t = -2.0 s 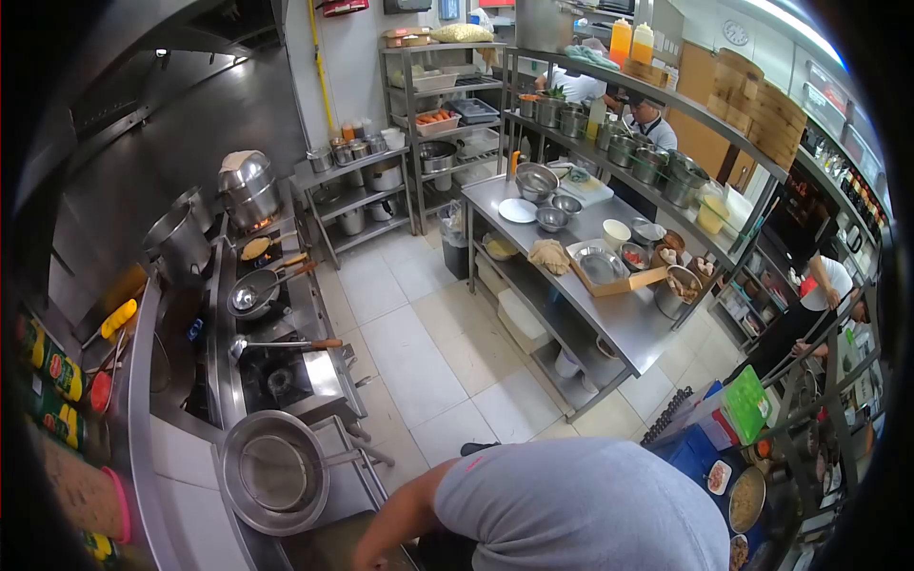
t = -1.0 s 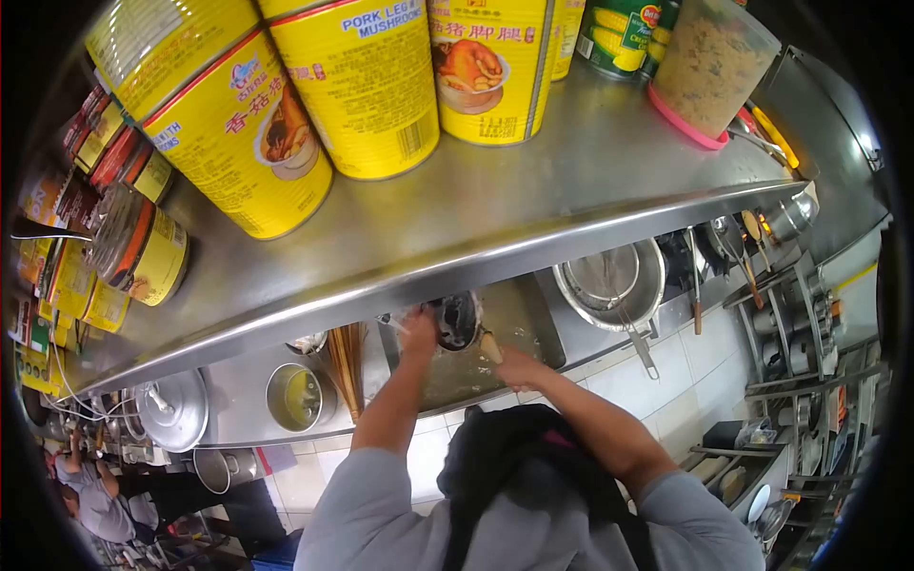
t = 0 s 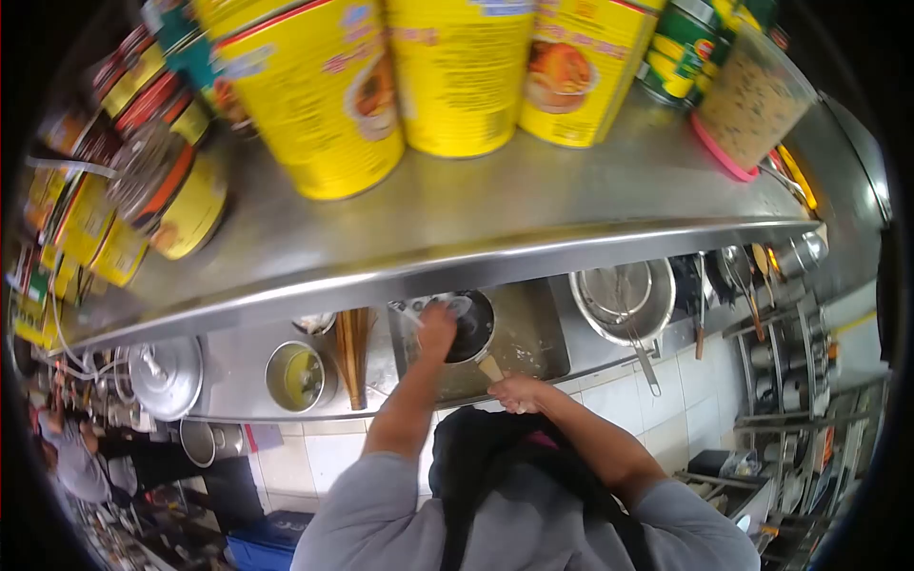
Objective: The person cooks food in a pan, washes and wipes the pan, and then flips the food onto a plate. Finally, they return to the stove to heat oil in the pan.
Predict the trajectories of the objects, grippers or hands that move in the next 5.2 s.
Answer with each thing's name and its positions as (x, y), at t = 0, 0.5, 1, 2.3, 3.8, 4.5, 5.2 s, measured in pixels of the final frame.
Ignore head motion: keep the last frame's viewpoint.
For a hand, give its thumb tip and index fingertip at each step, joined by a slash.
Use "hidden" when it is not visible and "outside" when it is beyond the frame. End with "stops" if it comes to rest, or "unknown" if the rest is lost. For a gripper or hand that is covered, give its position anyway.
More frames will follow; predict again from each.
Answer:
empty black frying pan with wooden handle: (461, 325) (421, 324) (432, 325) (432, 310) (447, 321) (447, 320) (433, 313)
blue-green scouring pad: (447, 305) (376, 342) (295, 383) stops
left hand: (455, 318)/(452, 311) (311, 360)/(304, 351) (414, 298)/(420, 296) (386, 338)/(388, 333) (444, 315)/(436, 301) (445, 326)/(441, 320) (473, 302)/(460, 286)
right hand: (492, 389)/(494, 384) (475, 348)/(474, 342) (488, 359)/(494, 358) (501, 325)/(499, 313) (478, 390)/(488, 384) (479, 382)/(490, 383) (477, 381)/(486, 377)

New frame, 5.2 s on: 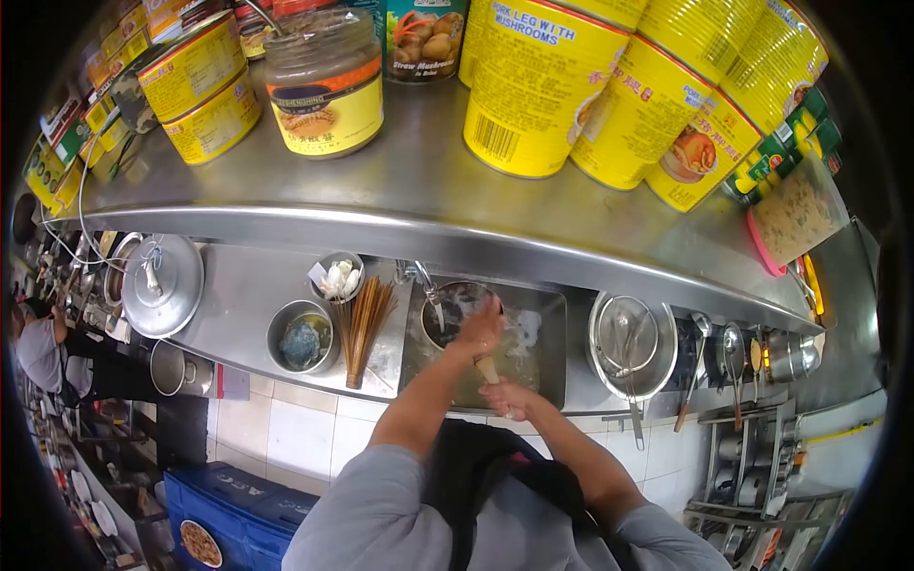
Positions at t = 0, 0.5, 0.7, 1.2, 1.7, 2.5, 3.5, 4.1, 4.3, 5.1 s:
empty black frying pan with wooden handle: (460, 315) (465, 313) (480, 311) (584, 335) (656, 527) outside outside outside outside outside
left hand: (498, 317)/(489, 300) (478, 355)/(484, 344) (414, 301)/(420, 295) (498, 297)/(509, 295) (606, 484)/(604, 484) outside outside outside outside (727, 570)/outside
right hand: (483, 392)/(492, 390) (491, 386)/(496, 385) (530, 380)/(529, 367) (607, 427)/(611, 413) (612, 544)/(611, 546) outside outside outside outside outside

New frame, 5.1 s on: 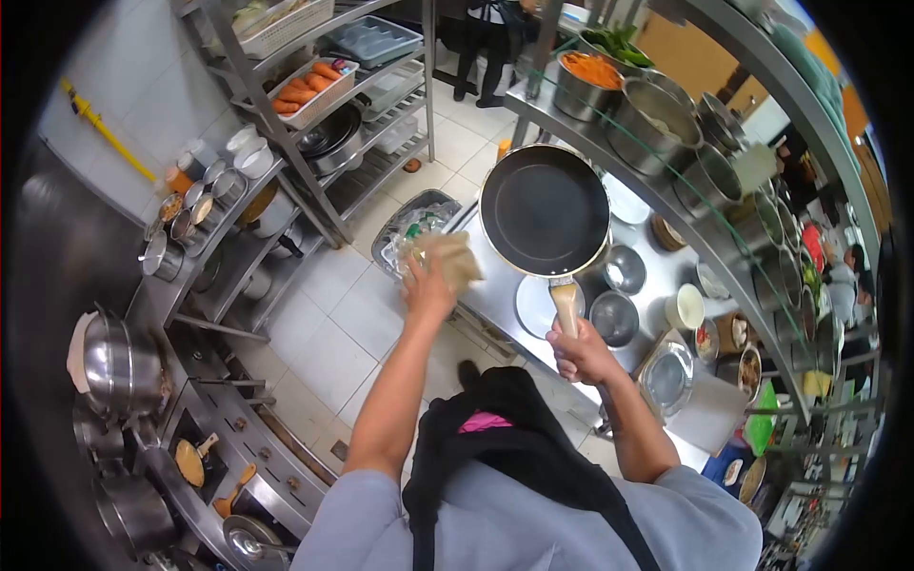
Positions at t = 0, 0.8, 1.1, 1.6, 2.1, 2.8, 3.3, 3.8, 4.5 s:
empty black frying pan with wooden handle: (544, 210) (221, 506) outside (188, 517) outside outside stops
left hand: (450, 279)/(446, 261) (265, 485)/(270, 489) (249, 547)/(253, 545) (203, 491)/(206, 487) outside outside outside outside (288, 461)/(289, 457)
right hand: (549, 336)/(562, 337) (270, 337)/(264, 340) (259, 366)/(268, 365) (221, 492)/(226, 488) (222, 367)/(230, 359) (228, 506)/(228, 503) (227, 501)/(230, 501) (325, 359)/(332, 359) (447, 324)/(456, 319)

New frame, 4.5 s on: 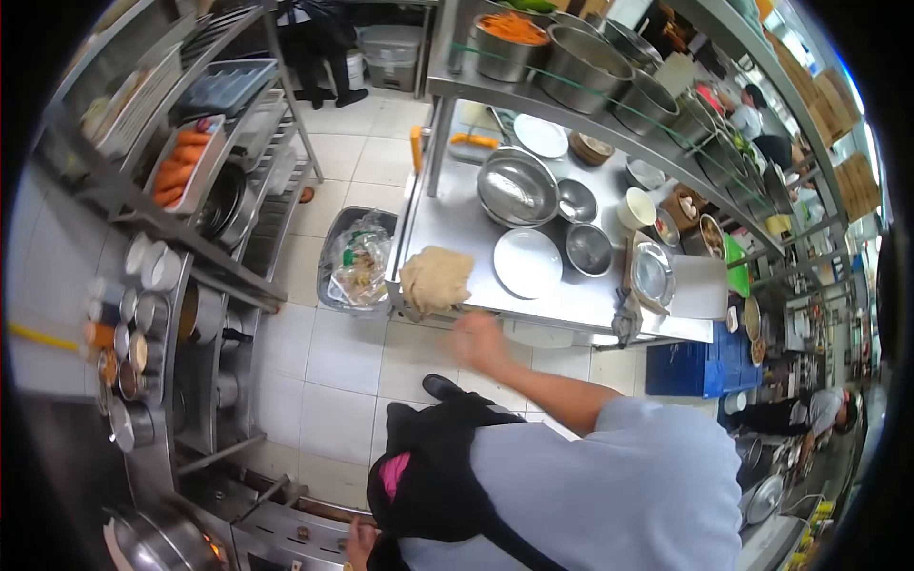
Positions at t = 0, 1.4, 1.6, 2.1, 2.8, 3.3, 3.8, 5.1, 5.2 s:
scorched frying pan with golden pancake: outside outside outside outside outside outside (141, 514) (131, 564) (130, 568)
round white plate: (527, 263) outside outside outside outside outside hidden hidden hidden
left hand: (373, 539)/(369, 535) outside outside outside outside outside (177, 562)/(170, 566) outside outside
right hand: (460, 335)/(464, 326) (265, 562)/(266, 559) (253, 564)/(256, 561) (249, 569)/(252, 567) outside outside (112, 495)/(112, 512) unknown

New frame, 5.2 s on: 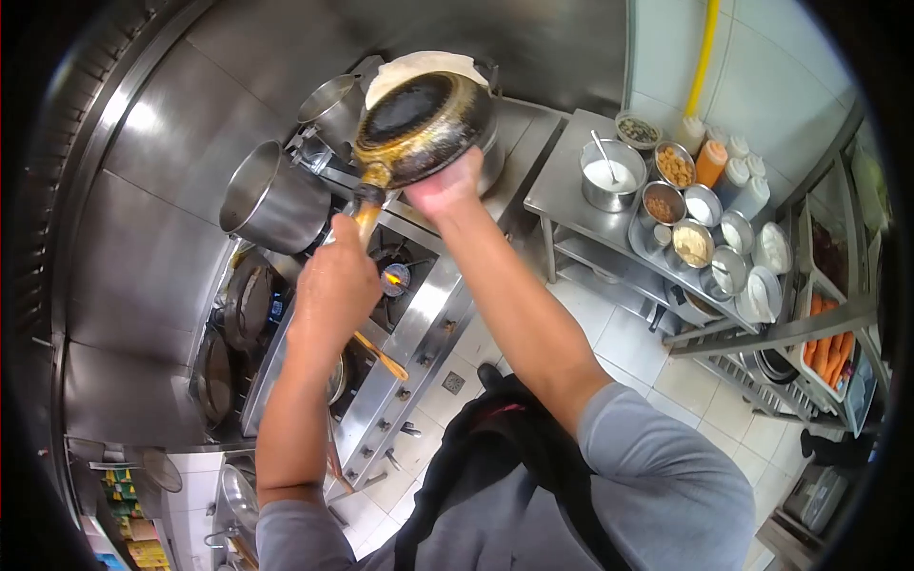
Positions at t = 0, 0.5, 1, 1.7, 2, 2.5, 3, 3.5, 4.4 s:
scorched frying pan with golden pancake: (424, 127) (400, 146) (388, 150) (412, 166) (441, 187) (545, 345) (595, 504) outside hidden
round white plate: hidden (435, 164) (430, 164) (448, 180) (456, 187) (548, 369) (591, 542) outside hidden
left hand: (360, 260)/(348, 244) (347, 272)/(334, 255) (344, 263)/(336, 249) (376, 296)/(351, 267) (409, 312)/(403, 298) (467, 412)/(471, 416) (503, 537)/(506, 537) outside (284, 476)/(285, 481)
right hand: (454, 120)/(421, 101) (445, 136)/(420, 125) (438, 145)/(413, 131) (439, 160)/(409, 145) (472, 171)/(443, 169) (537, 373)/(578, 371) outside outside (587, 493)/(586, 492)

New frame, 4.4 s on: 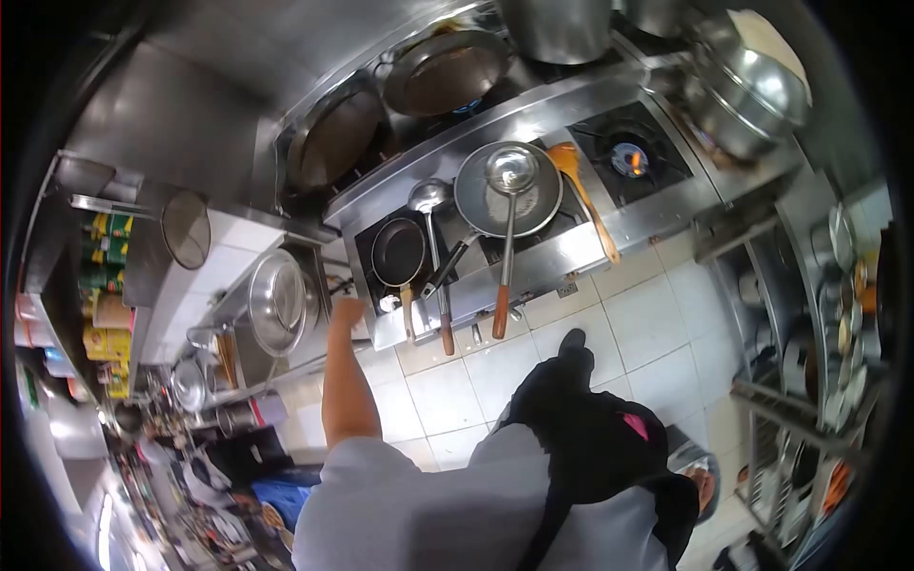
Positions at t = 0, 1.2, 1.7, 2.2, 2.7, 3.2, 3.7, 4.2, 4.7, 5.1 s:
empty black frying pan with wooden handle: (398, 253) (628, 142) stops
large steel ladle with wooden handle: (511, 168) (511, 168) (511, 168) (478, 102) (449, 74) (459, 79) (460, 73) (459, 71) (464, 77) (509, 47)
left hand: (365, 296)/(359, 302) (653, 195)/(646, 205) (557, 231)/(545, 227) (520, 203)/(532, 201) (478, 124)/(476, 127) (480, 119)/(475, 123) (485, 113)/(487, 118) (497, 123)/(486, 118) (488, 110)/(484, 112) (534, 97)/(533, 102)
right hand: (711, 470)/(704, 468) (618, 261)/(617, 260) (640, 254)/(634, 264) (661, 211)/(657, 218) (703, 274)/(697, 281) (716, 317)/(713, 322) (652, 265)/(651, 270) (610, 260)/(620, 260) (672, 300)/(670, 303) (685, 225)/(679, 231)

